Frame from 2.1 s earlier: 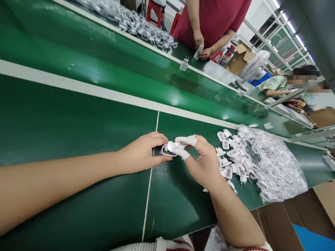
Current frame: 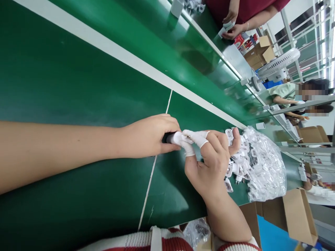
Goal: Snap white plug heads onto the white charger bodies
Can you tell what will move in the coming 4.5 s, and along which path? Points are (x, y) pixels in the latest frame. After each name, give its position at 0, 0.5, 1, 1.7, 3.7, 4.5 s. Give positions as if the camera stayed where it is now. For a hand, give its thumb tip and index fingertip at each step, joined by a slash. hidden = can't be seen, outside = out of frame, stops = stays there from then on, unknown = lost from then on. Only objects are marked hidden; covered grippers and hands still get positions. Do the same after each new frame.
white charger body: (171, 138) (171, 139) (171, 138) (194, 143) (160, 54) (127, 24)
white plug head: (178, 138) (177, 139) (181, 140) (198, 161) (157, 40) (119, 1)
white charger body: (260, 126) (260, 126) (260, 126) (260, 126) (260, 126) (220, 103)
left hand: (182, 147)/(178, 142) (181, 147)/(178, 142) (181, 146)/(179, 140) (178, 139)/(199, 139) (163, 59)/(145, 24) (234, 116)/(232, 103)
right hand: (192, 142)/(185, 139) (192, 142)/(184, 138) (191, 141)/(185, 139) (192, 151)/(205, 135) (256, 159)/(245, 149) (226, 145)/(220, 139)

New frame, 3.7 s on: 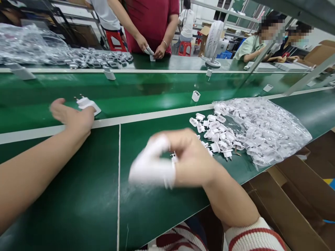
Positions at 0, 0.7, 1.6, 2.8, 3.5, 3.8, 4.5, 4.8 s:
white charger body: (91, 107) (48, 111) (48, 111) (48, 111) (48, 111) (48, 111) (48, 111) hidden
white plug head: (82, 102) (35, 104) (35, 104) (35, 104) (35, 104) (35, 104) hidden hidden
white charger body: (196, 96) (187, 96) (122, 155) (105, 159) (89, 163) (84, 122) (43, 103) (43, 103)
white plug head: hidden hidden (84, 149) (53, 162) (40, 169) (79, 116) (29, 95) (29, 95)
left hand: (97, 108)/(69, 100) (192, 101)/(184, 93) (140, 160)/(146, 143) (136, 158)/(140, 153) (137, 157)/(141, 150) (116, 122)/(115, 117) (113, 128)/(96, 114) (129, 152)/(135, 147)
right hand: (152, 133)/(151, 129) (189, 130)/(183, 128) (143, 145)/(143, 134) (141, 149)/(123, 149) (136, 147)/(128, 134) (177, 151)/(162, 142) (166, 130)/(161, 129) (132, 150)/(133, 147)

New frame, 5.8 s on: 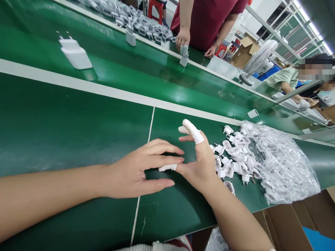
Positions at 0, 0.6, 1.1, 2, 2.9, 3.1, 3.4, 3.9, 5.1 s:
left hand: (170, 179)/(187, 162) (170, 175)/(180, 164) (169, 173)/(179, 161) (167, 165)/(177, 148) (166, 172)/(186, 164) (164, 168)/(182, 163) (164, 166)/(179, 161) (166, 167)/(179, 163) (165, 168)/(184, 164)
right hand: (162, 160)/(185, 119) (159, 167)/(192, 116) (162, 166)/(188, 119) (176, 144)/(176, 132) (174, 161)/(174, 132) (171, 160)/(174, 133) (167, 163)/(171, 136) (167, 164)/(170, 138) (165, 162)/(166, 140)

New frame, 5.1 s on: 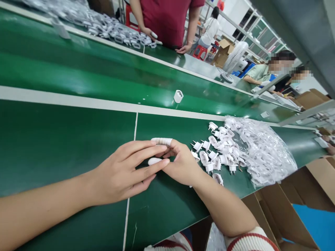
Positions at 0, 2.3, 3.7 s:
white charger body: (178, 96) hidden (143, 158)
white plug head: hidden (167, 149) (146, 154)
right hand: (149, 163)/(150, 142) (160, 157)/(159, 146) (155, 153)/(149, 147)

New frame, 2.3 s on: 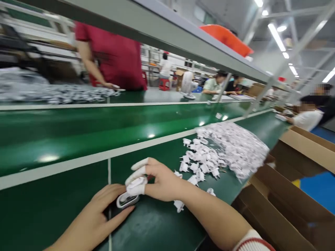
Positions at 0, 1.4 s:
white plug head: (136, 184) (113, 200)
right hand: (130, 196)/(125, 186) (124, 194)/(113, 192)

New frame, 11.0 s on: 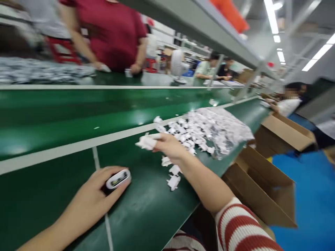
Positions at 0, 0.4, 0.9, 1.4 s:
white charger body: (118, 179) (114, 179) (106, 185) (108, 184)
white plug head: (146, 142) (128, 153) (105, 179) (106, 179)
right hand: (136, 143)/(140, 143) (123, 153)/(130, 148) (117, 174)/(100, 175) (120, 172)/(104, 174)

